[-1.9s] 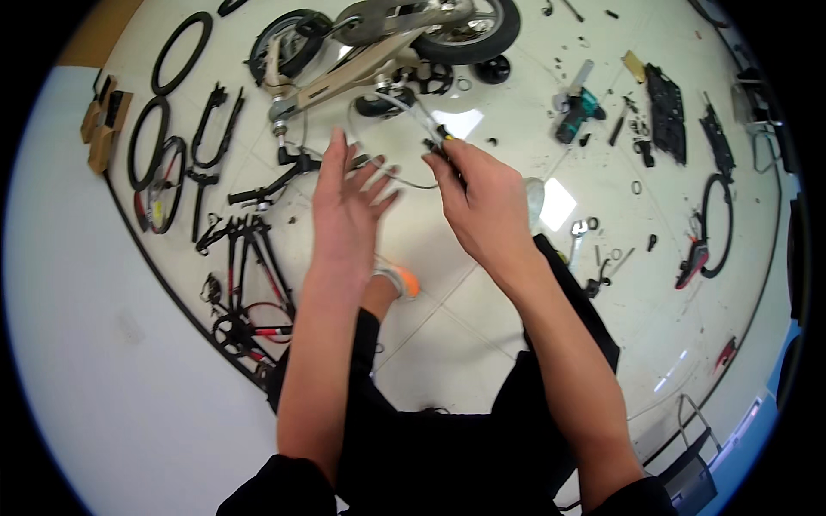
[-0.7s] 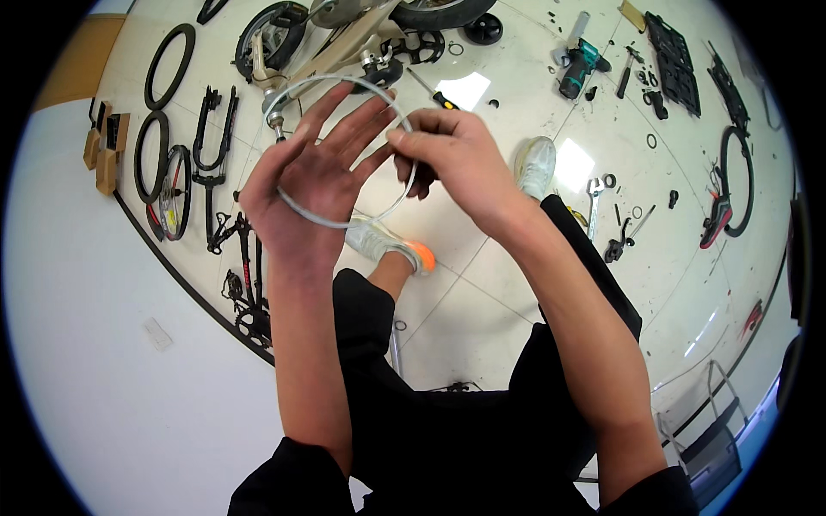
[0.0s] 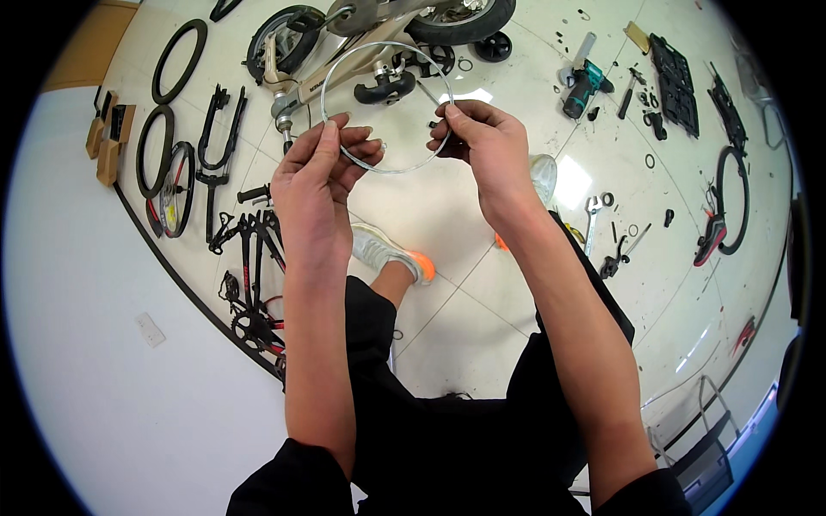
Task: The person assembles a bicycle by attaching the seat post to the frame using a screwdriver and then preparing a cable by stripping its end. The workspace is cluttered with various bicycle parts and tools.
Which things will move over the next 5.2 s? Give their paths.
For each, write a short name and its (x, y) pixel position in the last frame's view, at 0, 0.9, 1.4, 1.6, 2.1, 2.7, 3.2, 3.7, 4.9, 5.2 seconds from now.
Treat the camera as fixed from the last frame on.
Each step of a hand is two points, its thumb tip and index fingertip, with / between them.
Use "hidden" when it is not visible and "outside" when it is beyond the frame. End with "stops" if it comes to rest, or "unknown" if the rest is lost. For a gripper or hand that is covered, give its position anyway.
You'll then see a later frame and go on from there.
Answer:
coiled silver metal cable: (387, 107) (410, 112) (409, 106) (410, 108) (419, 93) (396, 112) (408, 191) (407, 209) (375, 212) (378, 221)
left hand: (329, 128)/(345, 119) (360, 126)/(374, 110) (364, 120)/(364, 107) (363, 118)/(364, 106) (348, 117)/(339, 101) (384, 129)/(401, 129) (392, 155)/(404, 161) (402, 180)/(401, 166) (358, 163)/(357, 163) (359, 166)/(356, 167)
right hand: (451, 106)/(437, 115) (461, 121)/(451, 123) (466, 101)/(456, 99) (465, 101)/(453, 101) (473, 95)/(462, 98) (443, 113)/(456, 99) (428, 134)/(417, 143) (429, 152)/(418, 172) (397, 182)/(395, 171) (395, 180)/(391, 170)

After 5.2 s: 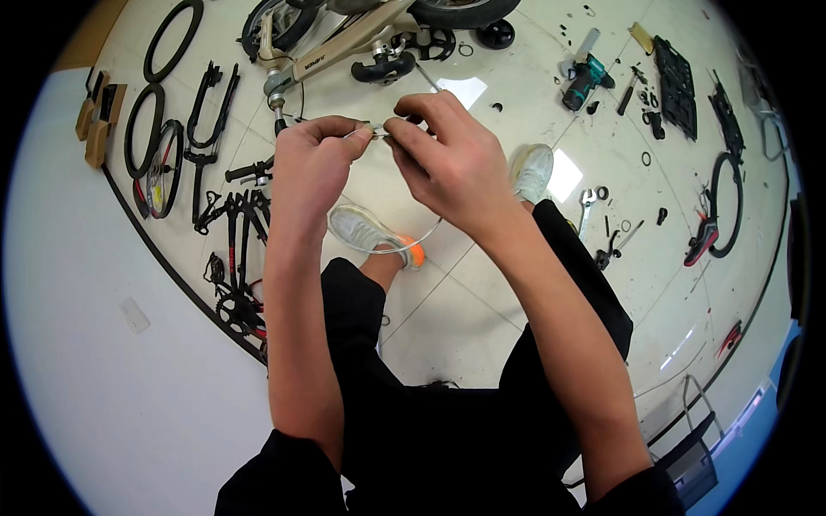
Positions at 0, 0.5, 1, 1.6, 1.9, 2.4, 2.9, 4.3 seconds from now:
coiled silver metal cable: (383, 191) (391, 199) (410, 215) (411, 186) (418, 168) (405, 188) (386, 190) (419, 123)
left hand: (365, 129)/(361, 132) (384, 137)/(388, 130) (414, 154)/(410, 147) (397, 135)/(390, 115) (387, 121)/(371, 88) (390, 122)/(393, 117) (366, 118)/(374, 119) (400, 134)/(404, 107)
right hand: (406, 145)/(403, 133) (413, 141)/(412, 135) (432, 139)/(425, 157) (427, 119)/(422, 126) (435, 108)/(426, 114) (435, 115)/(427, 129) (421, 120)/(403, 135) (414, 114)/(418, 145)

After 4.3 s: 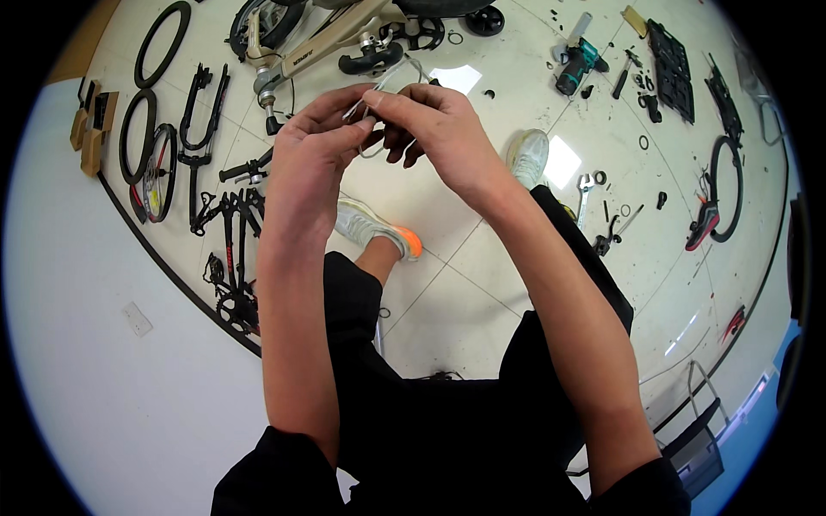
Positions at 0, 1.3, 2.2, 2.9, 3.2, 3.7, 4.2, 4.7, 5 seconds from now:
coiled silver metal cable: (385, 107) (339, 112) (362, 149) (375, 152) (375, 152) (347, 166) (346, 172) (340, 176) (349, 182)
left hand: (364, 120)/(370, 92) (398, 122)/(387, 107) (397, 92)/(398, 93) (391, 91)/(396, 94) (417, 96)/(408, 90) (386, 109)/(378, 107) (355, 102)/(357, 100) (358, 113)/(365, 110) (350, 121)/(361, 107)
right hand: (375, 97)/(385, 130) (418, 120)/(404, 115) (426, 113)/(424, 93) (437, 121)/(421, 109) (439, 123)/(432, 103) (413, 145)/(401, 111) (398, 124)/(394, 117) (405, 139)/(383, 139) (404, 144)/(381, 147)

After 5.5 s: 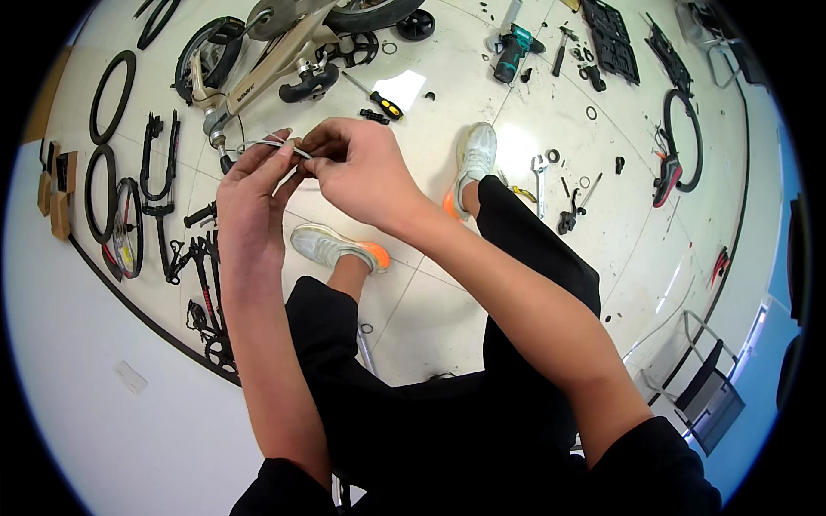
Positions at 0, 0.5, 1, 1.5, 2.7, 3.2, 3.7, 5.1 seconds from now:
coiled silver metal cable: (271, 157) (248, 138) (310, 162) (312, 163) (273, 191) (270, 188) (293, 192) (303, 200)
left hand: (284, 146)/(288, 136) (235, 131)/(255, 122) (272, 138)/(308, 145) (252, 145)/(280, 149) (234, 152)/(251, 162) (268, 142)/(279, 152) (260, 148)/(278, 156) (249, 158)/(271, 163)
right hand: (318, 163)/(308, 152) (323, 92)/(339, 66) (300, 115)/(298, 117) (319, 72)/(318, 102) (298, 145)/(277, 130) (317, 130)/(312, 113) (326, 131)/(321, 103) (303, 158)/(290, 129)

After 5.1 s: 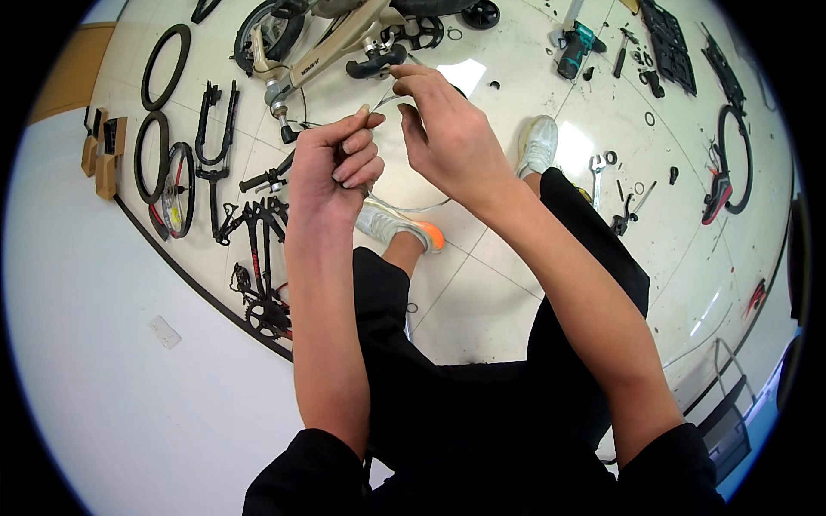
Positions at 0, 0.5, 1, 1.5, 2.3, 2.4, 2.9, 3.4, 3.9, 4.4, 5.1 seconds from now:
coiled silver metal cable: (407, 152) (403, 161) (406, 181) (401, 170) (404, 153) (410, 149) (372, 204) (387, 141) (392, 139) (379, 146) (362, 149)
left hand: (359, 108)/(377, 116) (369, 111)/(385, 122) (366, 119)/(374, 134) (357, 115)/(367, 129) (366, 107)/(379, 118) (378, 102)/(389, 115) (365, 135)/(361, 156) (413, 143)/(414, 120) (444, 144)/(430, 132) (423, 145)/(419, 155) (402, 157)/(404, 164)
right hand: (411, 116)/(404, 88) (413, 106)/(424, 95) (410, 119)/(410, 116) (429, 109)/(406, 97) (413, 116)/(400, 94) (418, 110)/(407, 92) (391, 152)/(413, 135) (426, 107)/(448, 102) (437, 104)/(453, 105) (424, 119)/(443, 118) (405, 131)/(402, 107)

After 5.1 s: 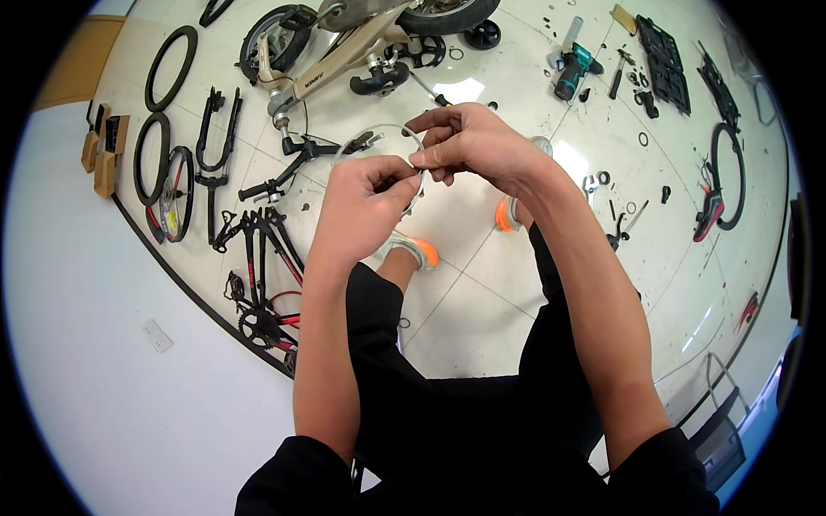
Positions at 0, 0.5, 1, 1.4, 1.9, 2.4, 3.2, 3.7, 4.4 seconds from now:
coiled silver metal cable: (378, 173) (366, 170) (400, 136) (401, 125) (406, 111) (420, 114) (384, 108) (392, 117) (376, 163)
left hand: (415, 182)/(415, 189) (408, 168)/(403, 174) (395, 140)/(391, 148) (404, 135)/(398, 138) (409, 142)/(405, 140) (420, 142)/(414, 140) (417, 151)/(415, 142) (404, 142)/(405, 137) (379, 132)/(387, 137)
right hand: (419, 158)/(414, 135) (418, 150)/(419, 129) (405, 134)/(409, 139) (415, 127)/(400, 136) (419, 132)/(417, 137) (431, 137)/(430, 137) (424, 135)/(419, 138) (431, 143)/(432, 134) (424, 157)/(416, 144)

